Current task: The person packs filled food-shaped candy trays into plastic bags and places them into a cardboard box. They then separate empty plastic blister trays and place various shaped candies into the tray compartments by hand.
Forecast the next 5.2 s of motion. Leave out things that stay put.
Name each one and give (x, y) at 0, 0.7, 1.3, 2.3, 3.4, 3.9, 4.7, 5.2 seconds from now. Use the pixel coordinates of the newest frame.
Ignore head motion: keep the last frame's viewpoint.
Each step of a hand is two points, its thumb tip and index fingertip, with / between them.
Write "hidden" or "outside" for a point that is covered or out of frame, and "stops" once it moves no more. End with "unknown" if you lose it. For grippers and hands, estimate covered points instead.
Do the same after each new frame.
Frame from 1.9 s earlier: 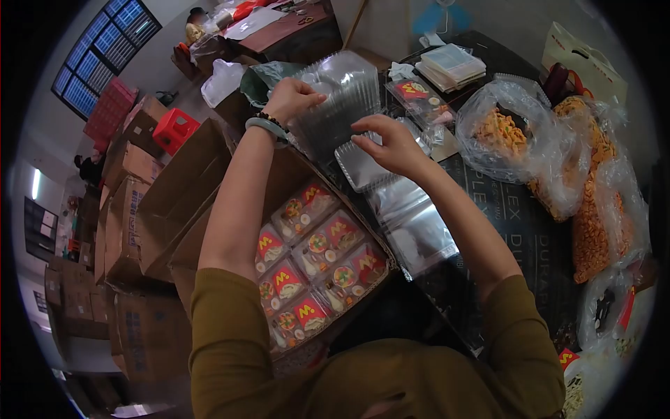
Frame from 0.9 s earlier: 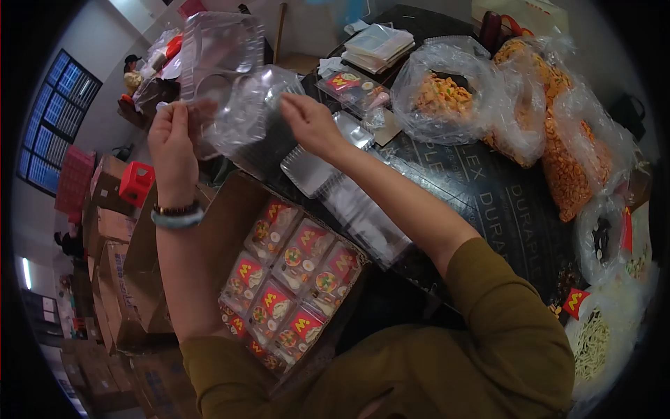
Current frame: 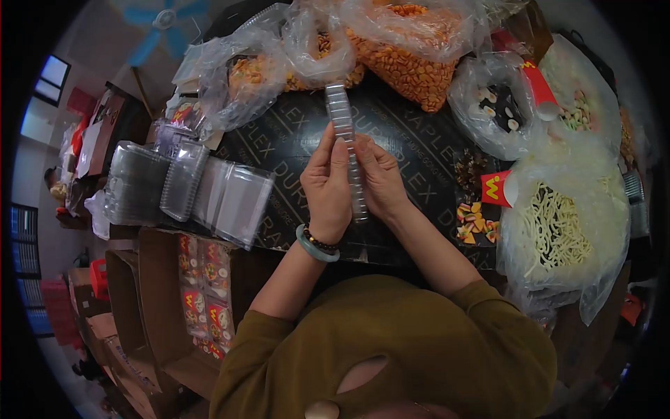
clear plastic blister tray: (349, 152) (385, 138) (385, 138) (380, 134) (408, 131) stops
clear plastic blister tray: hidden hidden (270, 180) (270, 163) (270, 163) (270, 163) (270, 163) (329, 192)
clear plastic blister tray: hidden hidden hidden hidden (270, 175) (264, 178) (267, 170) (288, 160)
clear plastic blister tray: hidden (333, 158) (303, 171) (270, 188) (270, 178) (259, 188) (236, 211) (302, 178)
left hand: (340, 146)/(336, 122) (326, 143)/(319, 120) (287, 157)/(282, 138) (248, 165)/(245, 151) (250, 165)/(244, 146) (231, 186)/(242, 166) (214, 190)/(218, 179) (244, 208)/(258, 190)
right hand: (357, 145)/(344, 144) (333, 152)/(332, 142) (300, 159)/(292, 157) (344, 145)/(342, 120) (260, 172)/(255, 163) (253, 167)/(257, 144) (242, 178)/(248, 179) (326, 168)/(327, 143)

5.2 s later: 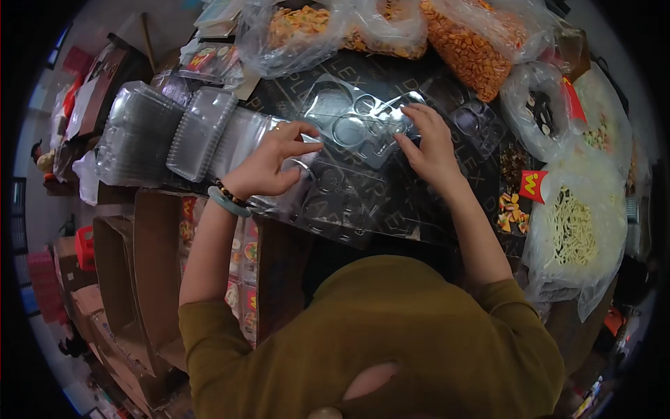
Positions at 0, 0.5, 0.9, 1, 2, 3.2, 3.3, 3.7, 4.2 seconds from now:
clear plastic blister tray: (419, 162) (451, 153) (452, 165) (456, 157) (477, 172) (471, 169) (470, 169) (470, 169) (465, 172)
clear plastic blister tray: (354, 120) (382, 108) (360, 87) (352, 81) (357, 85) stops
red paper fries carton: (533, 185) (533, 185) (533, 185) (533, 185) (551, 190) (551, 210) stops
left hand: (299, 169)/(321, 149) (349, 130)/(348, 97) (360, 96)/(352, 88) (358, 98)/(348, 89) (463, 200)/(477, 156) unknown
right hand: (398, 136)/(403, 110) (425, 139)/(439, 111) (440, 146)/(443, 124) (444, 136)/(447, 118) (553, 191)/(568, 178) (500, 198)/(503, 190) (503, 193)/(507, 184) (511, 183)/(511, 179) (532, 189)/(534, 186)

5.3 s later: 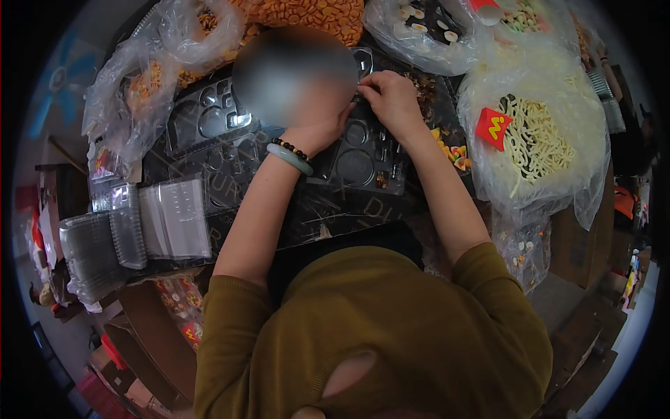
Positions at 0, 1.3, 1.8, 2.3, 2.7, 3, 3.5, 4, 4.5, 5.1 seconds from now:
clear plastic blister tray: (351, 157) (351, 157) (351, 157) (351, 157) (351, 157) (351, 157) (351, 157) (336, 148) (344, 142) (335, 139)
clear plastic blister tray: (222, 173) (222, 173) (222, 173) (229, 176) (232, 183) (223, 193) (226, 185) (235, 178) (219, 173) (226, 174)
brown cola bottle candy: hidden hidden hidden (429, 105) (303, 151) (272, 175) (273, 186) hidden hidden (246, 184)
left hand: (348, 103)/(353, 85) (350, 107)/(354, 90) (365, 116)/(364, 87) (256, 212)/(237, 161) (272, 193)/(246, 166) (272, 196)/(258, 176) (268, 197)/(261, 176) (274, 195)/(269, 170) (244, 198)/(245, 174) (338, 183)/(333, 175)
right hand: (362, 87)/(364, 83) (364, 100)/(362, 96) (446, 130)/(445, 118) (431, 110)/(434, 101) (311, 159)/(309, 146) (273, 174)/(270, 163) (277, 198)/(268, 184) (334, 190)/(326, 173) (390, 188)/(371, 171) (439, 113)/(440, 105)

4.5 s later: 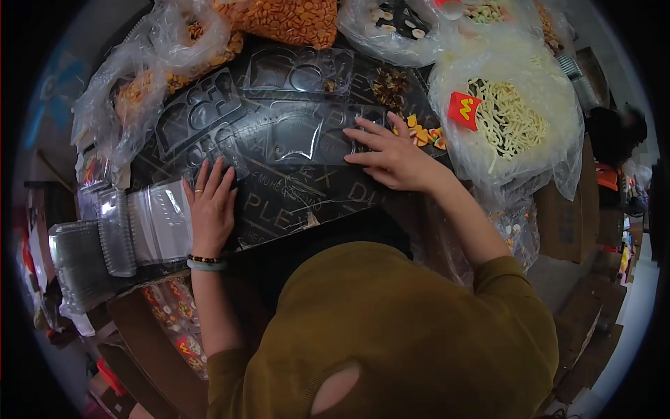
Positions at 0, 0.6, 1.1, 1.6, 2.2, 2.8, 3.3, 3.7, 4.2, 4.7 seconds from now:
brown cola bottle candy: hidden hidden (407, 89) (218, 104) (235, 110) (232, 108) stops
hot dog shaped candy: hidden hidden hidden hidden hidden hidden hidden hidden (407, 105) (333, 60)
hot dog shaped candy: hidden hidden hidden hidden hidden hidden hidden (460, 121) (446, 118) (431, 115)
left hand: (232, 192)/(232, 168) (321, 169)/(316, 161) (332, 158)/(320, 135) (206, 106)/(204, 100) (224, 105)/(221, 105) (234, 117)/(229, 102) (381, 124)/(386, 117) (415, 130)/(411, 121) (402, 102)/(406, 97) (332, 57)/(330, 55)
right hand: (372, 171)/(352, 154) (411, 101)/(412, 94) (406, 92)/(409, 86) (217, 105)/(218, 99) (239, 113)/(238, 108) (272, 103)/(271, 90) (418, 121)/(416, 113) (466, 117)/(458, 107) (432, 141)/(432, 134) (440, 116)/(430, 106)

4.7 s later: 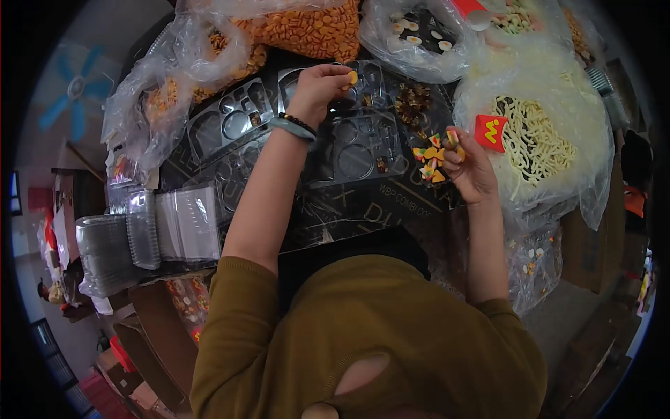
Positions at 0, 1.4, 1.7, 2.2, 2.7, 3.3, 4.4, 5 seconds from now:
hot dog shaped candy: (452, 137) (371, 135) (371, 140) stops
hot dog shaped candy: hidden (269, 102) (228, 113) (241, 96) (237, 107) stops
hot dog shaped candy: (460, 154) hidden hidden hidden (365, 161) (250, 168) (259, 176) (259, 176)
left hand: (352, 74)/(351, 71) (264, 97)/(265, 89) (227, 111)/(225, 107) (246, 101)/(240, 100) (241, 136)/(225, 119) (261, 207)/(239, 189) (248, 181)/(235, 163) (232, 165)/(219, 151)
right hand: (460, 140)/(451, 129) (370, 139)/(375, 140) (377, 139)/(376, 132) (401, 165)/(391, 156) (362, 168)/(358, 146) (244, 173)/(248, 166) outside outside

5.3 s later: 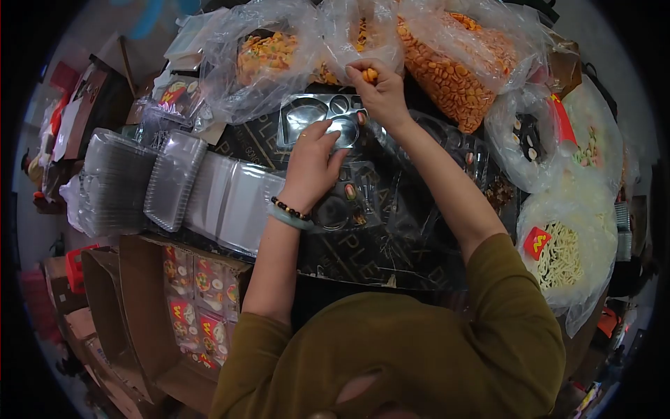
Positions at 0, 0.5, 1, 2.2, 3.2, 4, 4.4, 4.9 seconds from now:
orange burger shaped candy: hidden hidden hidden (343, 185) (346, 192) (356, 189) stops
orange burger shaped candy: (370, 75) (381, 72) (356, 170) hidden hidden (470, 206) stops
left hand: (342, 151)/(338, 133) (339, 123)/(336, 115) (349, 113)/(346, 100) (340, 192)/(341, 182) (337, 193)/(341, 186) (349, 197)/(353, 188) (427, 226)/(429, 221) (427, 222)/(427, 219)
right hand: (351, 70)/(350, 69) (362, 63)/(358, 61) (350, 188)/(351, 168) (479, 128)/(478, 124) (469, 142)/(468, 139) (491, 207)/(483, 199) (468, 205)/(474, 201) (476, 212)/(480, 201)

